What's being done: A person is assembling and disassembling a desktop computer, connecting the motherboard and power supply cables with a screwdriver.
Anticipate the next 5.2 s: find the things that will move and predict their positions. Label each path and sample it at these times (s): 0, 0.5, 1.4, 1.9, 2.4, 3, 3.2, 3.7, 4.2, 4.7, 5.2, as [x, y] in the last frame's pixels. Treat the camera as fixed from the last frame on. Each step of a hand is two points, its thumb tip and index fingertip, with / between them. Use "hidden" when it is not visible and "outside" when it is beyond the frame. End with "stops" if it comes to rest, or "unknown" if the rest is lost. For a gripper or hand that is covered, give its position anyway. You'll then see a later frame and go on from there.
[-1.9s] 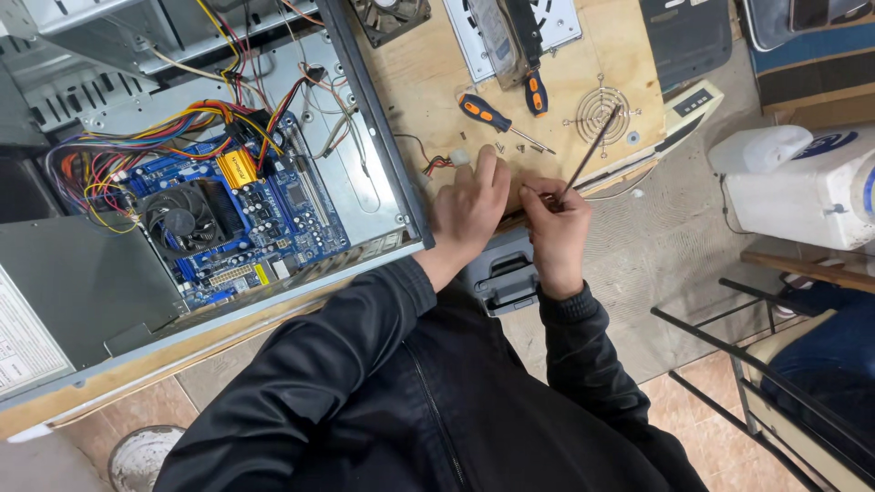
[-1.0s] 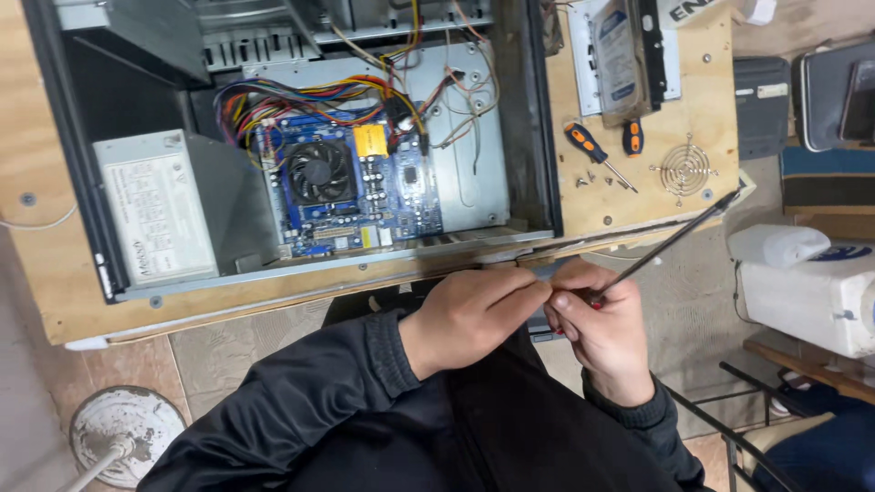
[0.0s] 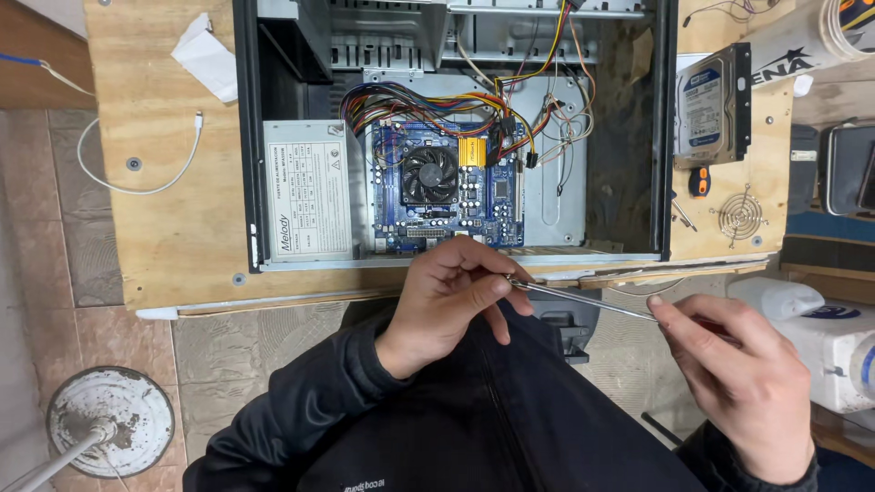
long red-handled screwdriver: [637, 314] [642, 311] [667, 298] [662, 290] [667, 298] [661, 261] [645, 248] [592, 233] [569, 233] [560, 230] [555, 231]
small metal screw: [510, 279] [503, 269] [506, 259] [495, 245] [497, 251] [522, 219] [520, 209] [490, 216] [478, 217] hidden hidden
left hand: [505, 283]/[507, 273] [497, 277]/[499, 267] [503, 267]/[501, 256] [495, 251]/[496, 241] [510, 280]/[511, 253] [445, 234]/[444, 233] [440, 227]/[441, 228] stops
right hand: [673, 324]/[656, 303] [685, 320]/[661, 299] [723, 321]/[716, 283] [707, 298]/[728, 275] [712, 314]/[740, 282] [725, 295]/[725, 255] [709, 289]/[704, 247] [635, 263]/[630, 235] [601, 252]/[598, 237] [591, 248]/[588, 233] [581, 253]/[584, 234]

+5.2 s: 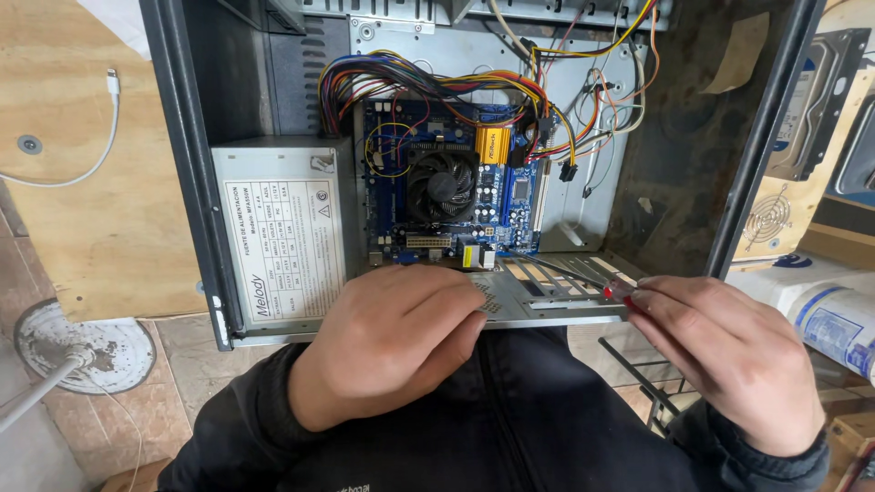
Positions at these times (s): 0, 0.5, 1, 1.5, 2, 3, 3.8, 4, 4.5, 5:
long red-handled screwdriver: [603, 286] [589, 294] [575, 299] [563, 291] [583, 290] [604, 296] [605, 291] [589, 292] [581, 281] [585, 302]
left hand: [478, 314]/[477, 305] [480, 312]/[479, 306] [483, 308]/[479, 304] [526, 334]/[512, 324] [592, 331]/[608, 287] [611, 311]/[597, 311] [605, 308]/[605, 297] [592, 277]/[599, 295] [592, 320]/[598, 293] [587, 290]/[590, 304]
right hand: [632, 322]/[639, 298] [621, 347]/[648, 337] [583, 365]/[627, 313] [596, 331]/[655, 356] [641, 342]/[646, 303] [638, 339]/[625, 305] [633, 353]/[630, 301] [630, 342]/[637, 299] [585, 336]/[681, 355] [629, 348]/[620, 316]

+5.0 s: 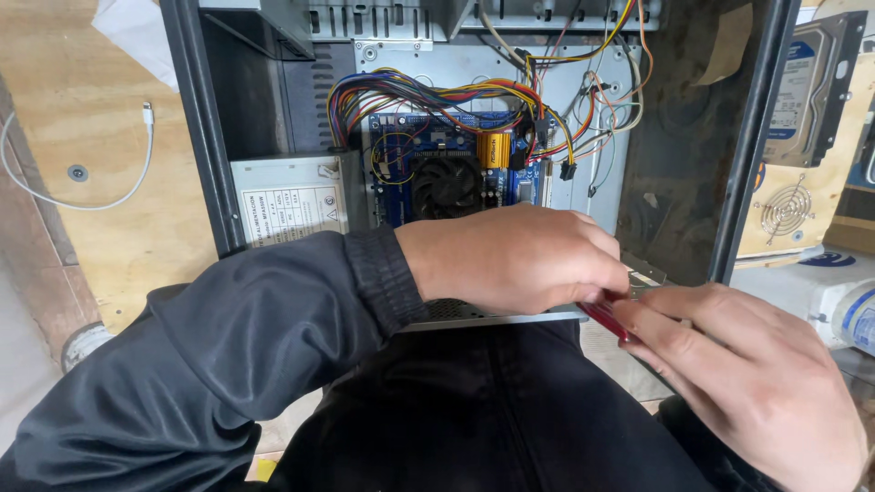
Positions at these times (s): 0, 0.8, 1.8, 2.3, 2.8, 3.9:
long red-handled screwdriver: [588, 303] [582, 303] [643, 342] outside [706, 483] [688, 410]
left hand: [590, 292]/[595, 306] [571, 296]/[590, 307] [606, 343]/[627, 310] [692, 473]/[666, 449] [660, 454]/[644, 438] [620, 428]/[619, 401]
right hand: [632, 346]/[621, 315] [580, 317]/[661, 368] [671, 412]/[688, 371] [805, 370]/[790, 355] [715, 226]/[715, 215] [629, 401]/[635, 401]

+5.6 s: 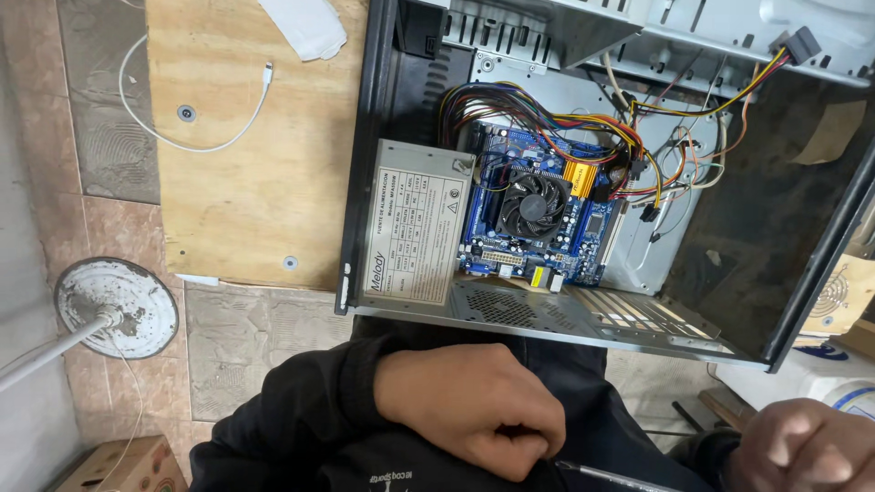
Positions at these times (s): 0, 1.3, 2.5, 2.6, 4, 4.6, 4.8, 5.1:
long red-handled screwdriver: [670, 489] [742, 490] [723, 489] [724, 484] [559, 309] [551, 305] stops
small metal screw: hidden [575, 416] [544, 345] [546, 340] [478, 246] stops
left hand: [531, 443]/[536, 456] [567, 413]/[589, 406] [532, 383]/[565, 354] [537, 362]/[558, 342] [495, 156]/[514, 109] [435, 178]/[452, 134] [430, 179]/[447, 134] [428, 178]/[446, 131]
right hand: outside outside outside outside [556, 311]/[545, 308] [548, 312]/[537, 308] stops

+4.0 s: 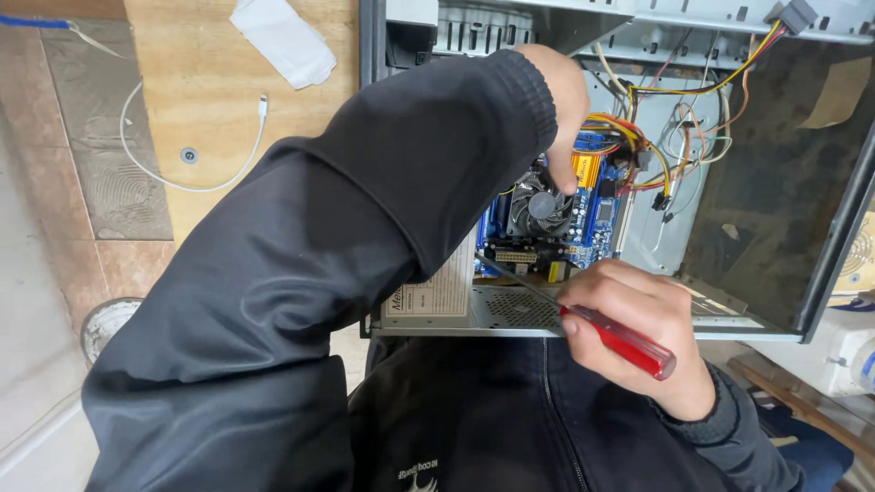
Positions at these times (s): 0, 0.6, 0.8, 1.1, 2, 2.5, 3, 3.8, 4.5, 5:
long red-handled screwdriver: [569, 310] [560, 306] [560, 306] [561, 304] [546, 297] [540, 294] [519, 286] [514, 294] [509, 303] [494, 272]
left hand: [488, 158]/[501, 109] [432, 186]/[443, 140] [427, 188]/[438, 141] [425, 188]/[436, 139] [429, 202]/[439, 148] [493, 170]/[501, 102] [538, 208]/[542, 136] [540, 335]/[483, 287] [505, 313]/[501, 300] [495, 295]/[485, 264]
right hand: [565, 312]/[555, 310] [558, 314]/[547, 310] [556, 311]/[548, 306] [555, 312]/[550, 306] [543, 309]/[534, 300] [532, 303]/[526, 297] [489, 283]/[512, 292] [507, 288]/[528, 258] [524, 316]/[526, 269] [467, 302]/[542, 277]

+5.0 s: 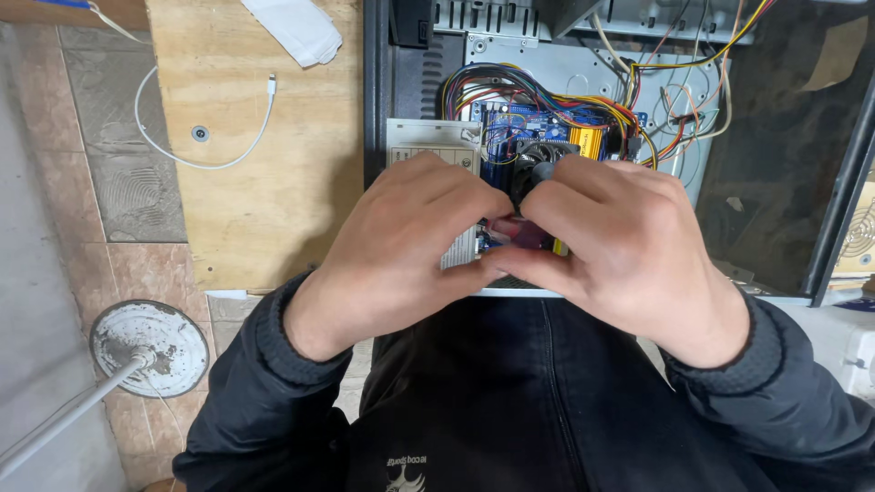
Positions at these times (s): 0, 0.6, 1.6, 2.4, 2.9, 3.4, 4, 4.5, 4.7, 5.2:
long red-handled screwdriver: [509, 230] [518, 254] [492, 248] [498, 243] [497, 251] [498, 239] [501, 248] [502, 257] [501, 252] [501, 235]
left hand: [510, 254]/[500, 221] [519, 252]/[523, 237] [503, 245]/[519, 235] [519, 261]/[511, 225] [512, 255]/[529, 237] [483, 225]/[507, 216] [522, 268]/[502, 240] [506, 269]/[515, 250] [485, 243]/[518, 238] [531, 293]/[511, 220]
right hand: [484, 257]/[556, 234] [543, 262]/[514, 232] [559, 257]/[508, 229] [486, 240]/[576, 269] [552, 244]/[543, 249] [475, 261]/[582, 263] [482, 275]/[569, 262] [544, 289]/[542, 277] [506, 282]/[582, 284] [503, 247]/[571, 259]

